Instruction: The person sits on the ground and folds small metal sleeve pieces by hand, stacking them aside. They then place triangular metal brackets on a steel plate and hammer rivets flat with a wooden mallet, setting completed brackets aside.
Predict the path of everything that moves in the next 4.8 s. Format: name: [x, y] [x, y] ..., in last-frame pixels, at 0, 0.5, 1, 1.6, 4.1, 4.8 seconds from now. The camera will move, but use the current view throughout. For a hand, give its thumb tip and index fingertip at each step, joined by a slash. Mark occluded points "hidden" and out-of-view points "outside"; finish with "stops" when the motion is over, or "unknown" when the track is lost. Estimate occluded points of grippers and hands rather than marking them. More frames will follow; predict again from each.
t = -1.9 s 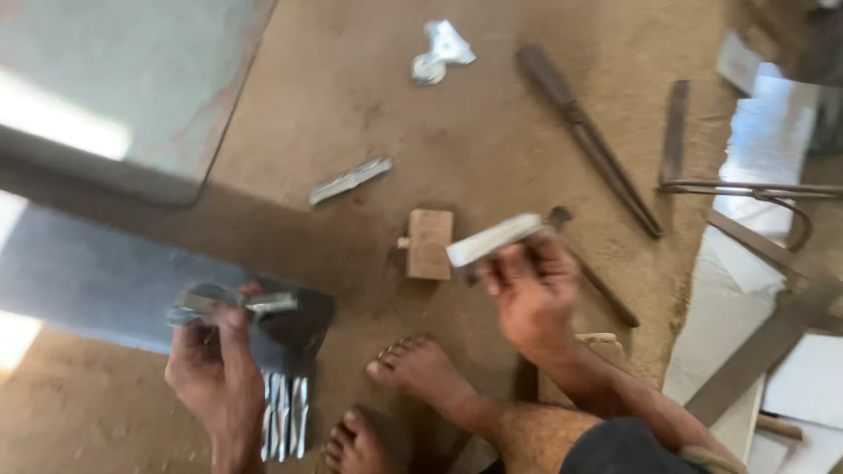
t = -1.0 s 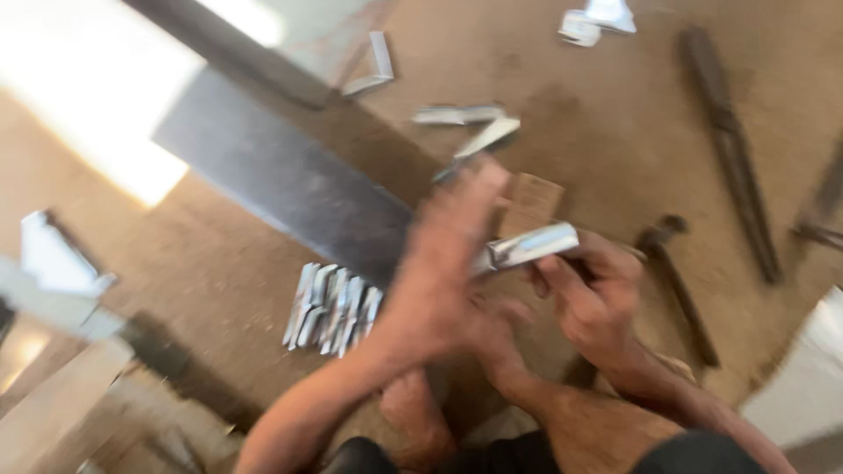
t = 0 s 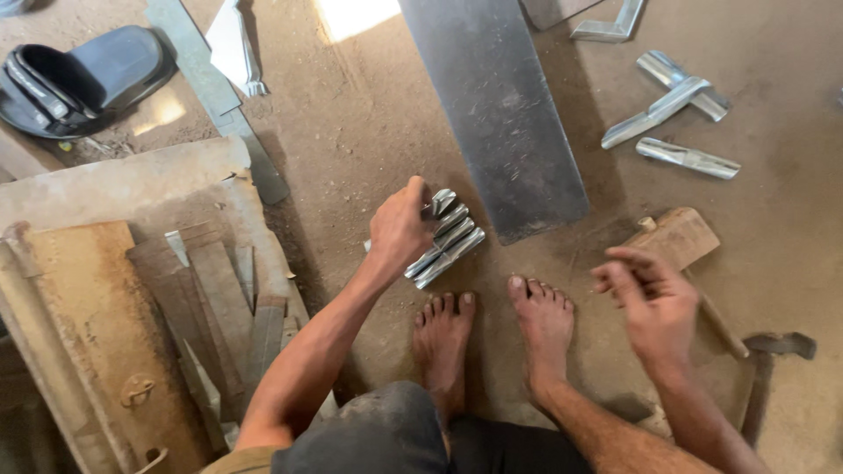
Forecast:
nested metal sleeve pieces: [411, 217] [530, 251] [547, 271] [554, 274] hidden [557, 280]
left hand: [432, 224]/[423, 196] [529, 220]/[515, 207] [555, 246]/[536, 232] [569, 275]/[552, 241] [527, 302]/[536, 285] [568, 307]/[569, 268]
right hand: [611, 269]/[608, 254] [571, 298]/[571, 274] [587, 320]/[578, 296] [586, 317]/[578, 312] [536, 262]/[537, 246] [596, 313]/[606, 293]

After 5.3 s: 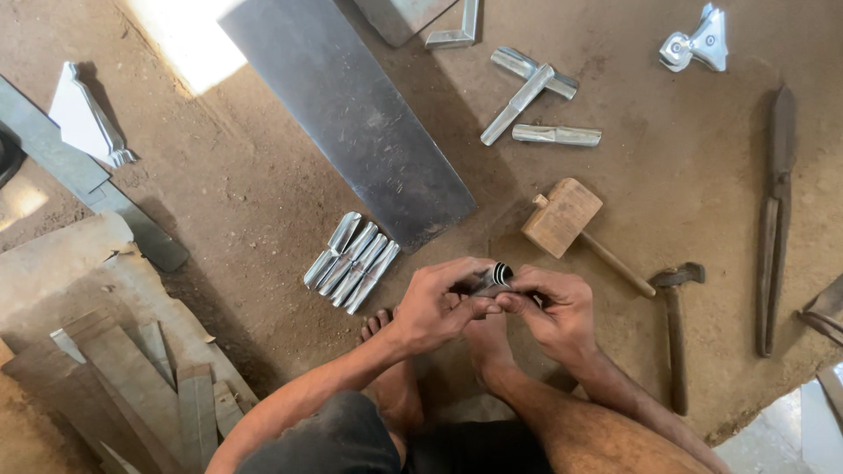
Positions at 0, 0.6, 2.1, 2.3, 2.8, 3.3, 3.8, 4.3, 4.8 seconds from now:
nested metal sleeve pieces: [487, 279] [569, 279] [514, 301] [520, 304] [588, 269] [574, 121] outside stops
shiny metal sleeve piece: hidden [469, 204] [451, 101] stops
nested metal sleeve pieces: hidden hidden [334, 244] [334, 244] [334, 244] [343, 244] [351, 245] [437, 259] [495, 228]
left hand: [495, 307]/[499, 266] [499, 236]/[462, 150] [520, 308]/[528, 291] [520, 313]/[531, 282] [565, 301]/[550, 166] [411, 225]/[379, 180] [376, 256]/[355, 241] [451, 238]/[430, 249] [452, 314]/[437, 290]
right hand: [501, 298]/[504, 291] [598, 290]/[606, 292] [535, 302]/[530, 294] [541, 306]/[536, 297] [619, 281]/[614, 287] [612, 207]/[645, 181] [480, 292]/[479, 261] [490, 293]/[485, 275] [526, 267]/[517, 277]

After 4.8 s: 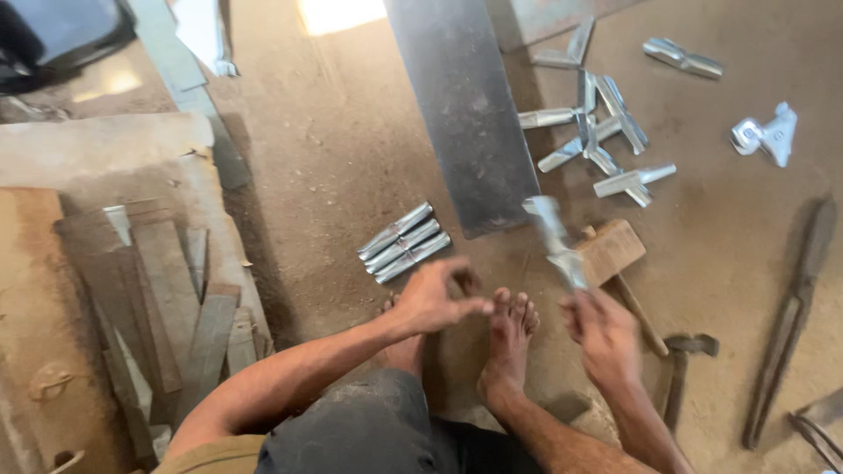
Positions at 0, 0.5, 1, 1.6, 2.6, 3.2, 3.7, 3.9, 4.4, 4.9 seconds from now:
nested metal sleeve pieces: [557, 245] [517, 259] [488, 314] [541, 256] [507, 266] [551, 291] [658, 307] [616, 298] [614, 298] [670, 312]
left hand: [491, 314]/[478, 289] [523, 267]/[521, 242] [502, 338]/[486, 321] [448, 123]/[454, 105] [517, 295]/[515, 264] [546, 314]/[561, 278] [623, 220]/[626, 208] [624, 292]/[628, 281] [609, 335]/[627, 298] [637, 240]/[619, 92]
right hand: [574, 290]/[560, 298] [528, 300]/[524, 309] [525, 317]/[516, 303] [558, 299]/[550, 304] [544, 304]/[549, 284] [555, 314]/[562, 312] [661, 325]/[664, 329] [621, 322]/[626, 325] [622, 320]/[627, 315] [696, 334]/[688, 332]

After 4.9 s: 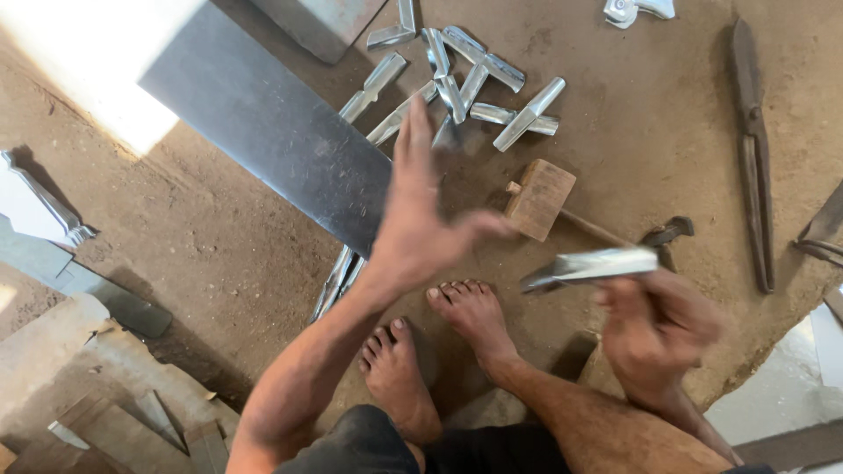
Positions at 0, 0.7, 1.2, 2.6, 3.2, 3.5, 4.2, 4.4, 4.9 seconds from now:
nested metal sleeve pieces: [589, 267] [508, 290] [564, 267] hidden hidden hidden hidden hidden hidden
nested metal sleeve pieces: [332, 280] [332, 280] [332, 280] [342, 277] [414, 274] [440, 283] [511, 218] [450, 251] [434, 328]
left hand: [515, 222]/[411, 91] [510, 305]/[518, 274] [526, 280]/[527, 236] [354, 280]/[332, 256] [400, 264]/[401, 261] [432, 277]/[424, 273] [452, 312]/[447, 295] [453, 273]/[447, 241] [463, 330]/[449, 340]
right hand: [624, 275]/[616, 275] [526, 293]/[522, 286] [573, 281]/[577, 267] [501, 240]/[495, 220] [473, 303]/[464, 288] [493, 300]/[485, 298] [530, 264]/[519, 268] [500, 281]/[500, 288] [467, 316]/[451, 289]

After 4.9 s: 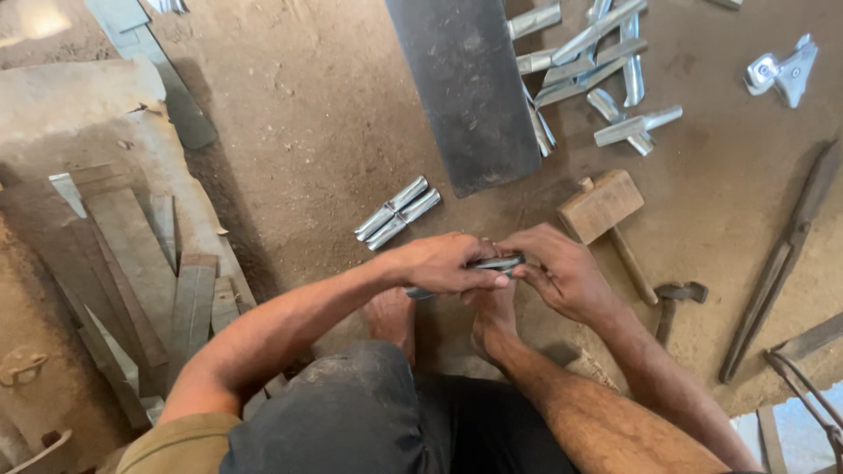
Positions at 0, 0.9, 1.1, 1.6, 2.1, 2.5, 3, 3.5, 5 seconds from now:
nested metal sleeve pieces: [477, 269] [569, 198] [538, 200] [507, 239] [532, 251] [616, 258] [586, 263] [611, 256] hidden
left hand: [499, 284]/[474, 289] [477, 309]/[478, 287] [489, 289]/[492, 269] [512, 250]/[526, 219] [531, 280]/[538, 240] [580, 253]/[588, 223] [570, 296]/[589, 259] [601, 304]/[640, 221] [407, 213]/[400, 167]
right hand: [517, 271]/[510, 242] [575, 247]/[563, 249] [557, 247]/[548, 256] [510, 279]/[502, 278] [532, 273]/[537, 261] [614, 281]/[610, 285] [577, 292]/[585, 289] [610, 279]/[611, 278] [636, 233]/[665, 214]

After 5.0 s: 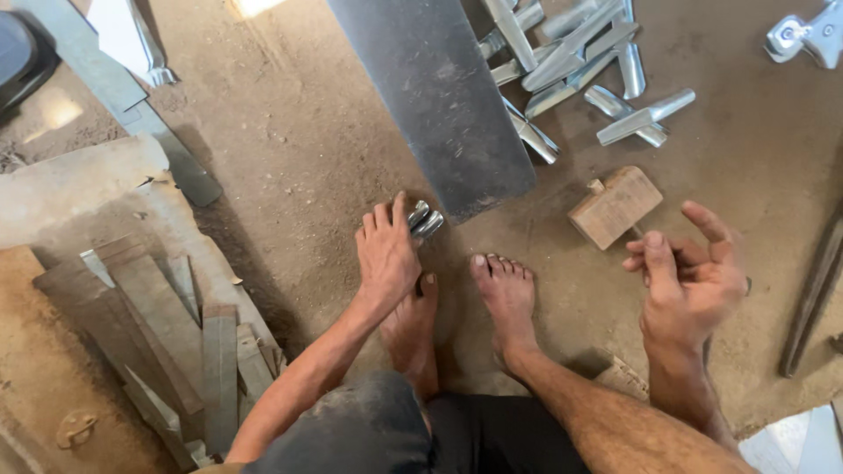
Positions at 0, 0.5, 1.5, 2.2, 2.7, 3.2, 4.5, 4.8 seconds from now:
nested metal sleeve pieces: [406, 221] [462, 232] [575, 221] [493, 289] [543, 227] [631, 317] [549, 275] [644, 276]
left hand: [415, 237]/[400, 193] [455, 218]/[448, 205] [510, 311]/[515, 271] [509, 303]/[491, 305] [425, 173]/[422, 149] [496, 337]/[496, 310] [550, 294]/[566, 259] [583, 206]/[598, 173]
right hand: [654, 238]/[684, 213] [518, 280]/[512, 252] [584, 268]/[573, 272] [531, 294]/[525, 269] [568, 265]/[562, 269] [594, 269]/[582, 264] [567, 293]/[581, 287] [685, 296]/[692, 297]

